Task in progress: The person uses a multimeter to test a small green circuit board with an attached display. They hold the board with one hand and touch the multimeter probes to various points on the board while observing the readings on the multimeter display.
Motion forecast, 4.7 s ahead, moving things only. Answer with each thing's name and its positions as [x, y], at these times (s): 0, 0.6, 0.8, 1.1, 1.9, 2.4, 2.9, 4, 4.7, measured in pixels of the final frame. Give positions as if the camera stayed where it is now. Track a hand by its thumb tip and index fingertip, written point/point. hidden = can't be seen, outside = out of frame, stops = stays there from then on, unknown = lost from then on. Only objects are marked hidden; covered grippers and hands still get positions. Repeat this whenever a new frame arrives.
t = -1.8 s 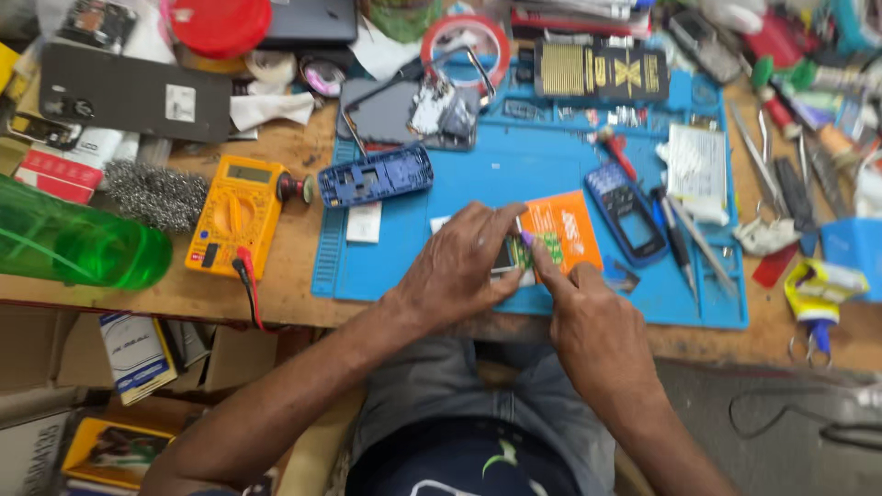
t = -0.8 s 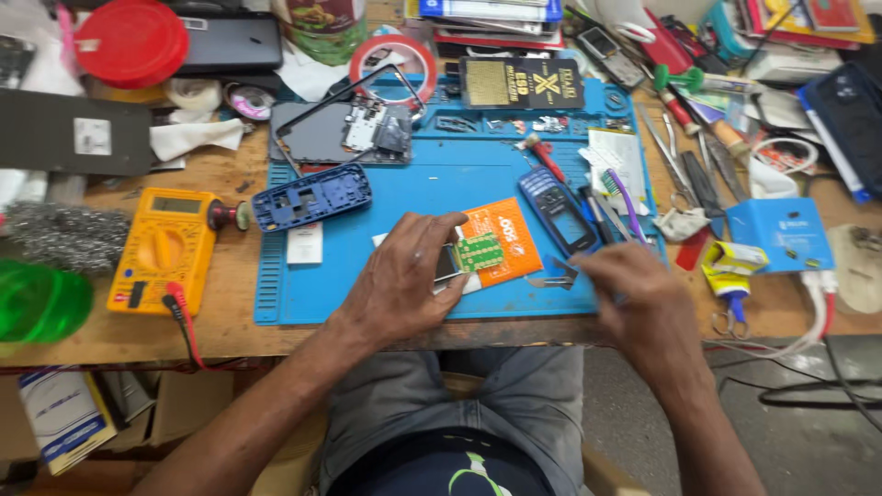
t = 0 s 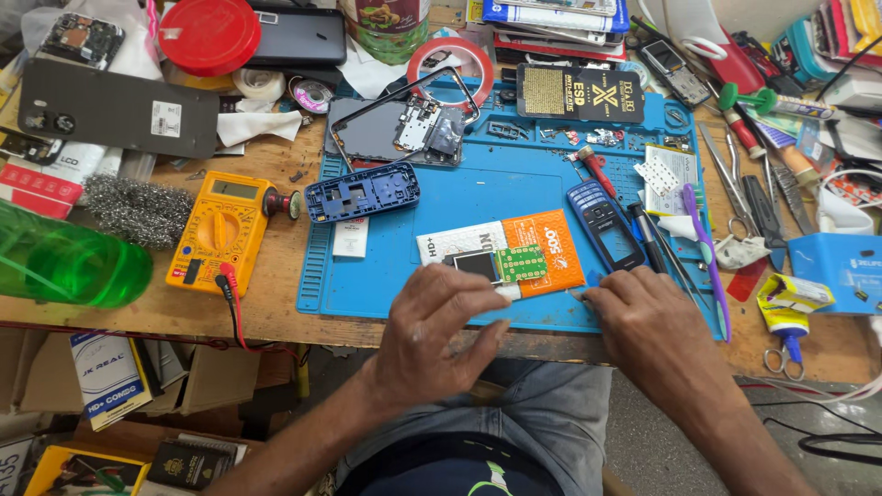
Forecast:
yellow multimeter: [219, 233] [219, 233] [219, 233] [219, 233] [219, 233] [219, 233] [219, 233] [374, 276] [382, 231]
thin metal pry blade: [580, 293] [588, 292] [549, 332] [538, 357] [527, 270] [521, 272] [595, 260] [594, 280] [594, 280]
left hand: [504, 325]/[500, 305] [530, 330]/[536, 292] [542, 342]/[542, 316] [530, 347]/[527, 361] [511, 281]/[504, 225] [512, 283]/[505, 225] [509, 277]/[519, 212] [409, 325]/[359, 298] [387, 377]/[373, 348]
right hand: [606, 317]/[594, 298] [595, 310]/[594, 291] [577, 342]/[569, 319] [557, 384]/[552, 359] [532, 272]/[531, 254] [528, 274]/[526, 260] [601, 246]/[604, 240] [446, 333]/[433, 304] [401, 324]/[377, 290]

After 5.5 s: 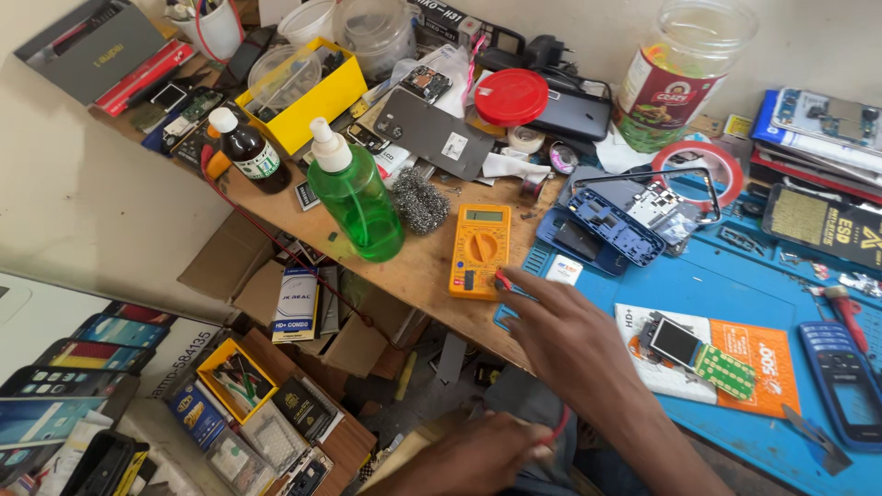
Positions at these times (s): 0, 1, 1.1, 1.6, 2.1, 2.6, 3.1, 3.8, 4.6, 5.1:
green circuit board with display: [697, 357] [697, 357] [697, 357] [697, 357] [714, 346] stops
red multimeter probe: hidden outside outside outside [549, 333] [647, 336] [656, 345] [654, 352] stops
black multimeter probe: hidden hidden hidden hidden [773, 401] [866, 459] [802, 421] [791, 424] [778, 426] [779, 430]
left hand: [532, 456]/[538, 452] [465, 468]/[492, 461] [454, 476]/[486, 459] outside/[701, 492] [572, 338]/[596, 310] [678, 356]/[674, 347] [683, 360]/[684, 354] [679, 369]/[682, 361] [681, 372]/[683, 360] [685, 374]/[687, 361]
right hand: [527, 338]/[524, 309] outside outside outside [716, 402]/[749, 353] outside [760, 404]/[763, 388] [742, 407]/[753, 393] [724, 403]/[734, 387] [723, 402]/[732, 391]

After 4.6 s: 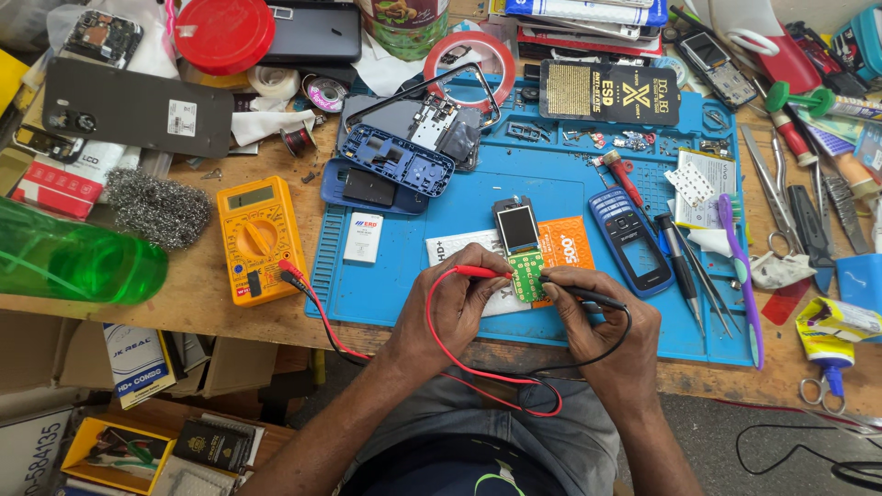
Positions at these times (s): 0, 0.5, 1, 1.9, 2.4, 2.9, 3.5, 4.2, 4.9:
red multimeter probe: [478, 271] [479, 271] [478, 273] [491, 268] [497, 266] [495, 257] [475, 268] [482, 269] [485, 271]
black multimeter probe: [590, 295] [592, 298] [585, 306] [587, 299] [595, 292] [593, 298] [628, 312] [620, 302] [594, 299]
right hand: [548, 291]/[551, 274] [548, 291]/[552, 277] [544, 302]/[546, 285] [551, 314]/[551, 290] [567, 292]/[565, 277] [576, 296]/[552, 280] [581, 298]/[588, 290] [577, 292]/[583, 282] [551, 294]/[553, 277]

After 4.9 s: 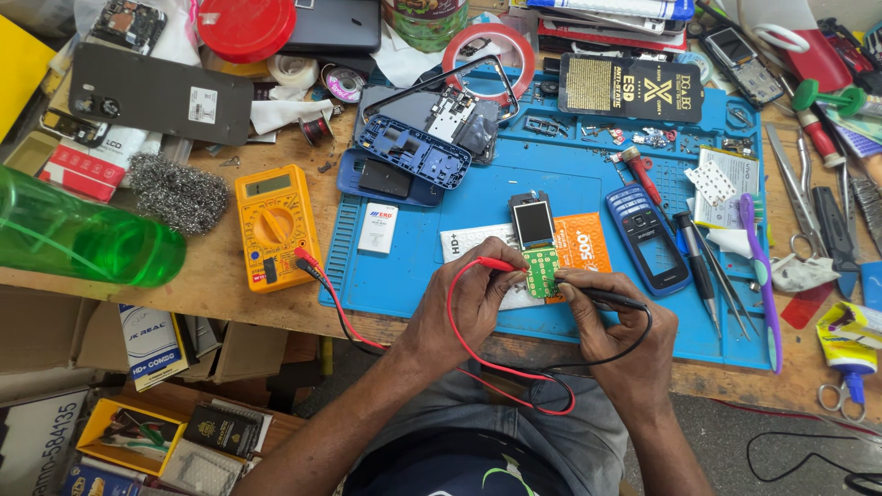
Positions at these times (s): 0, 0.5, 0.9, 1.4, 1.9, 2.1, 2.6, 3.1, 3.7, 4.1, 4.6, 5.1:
black multimeter probe: [606, 296] [607, 297] [615, 292] [614, 295] [614, 296] [615, 295] [614, 298] [613, 296] [627, 287] stops
right hand: [563, 290]/[565, 273] [561, 290]/[565, 275] [569, 288]/[572, 279] [568, 288]/[570, 279] [568, 290]/[569, 281] [569, 290]/[571, 280] [567, 290]/[569, 280] [568, 290]/[569, 278] [585, 279]/[588, 275] stops

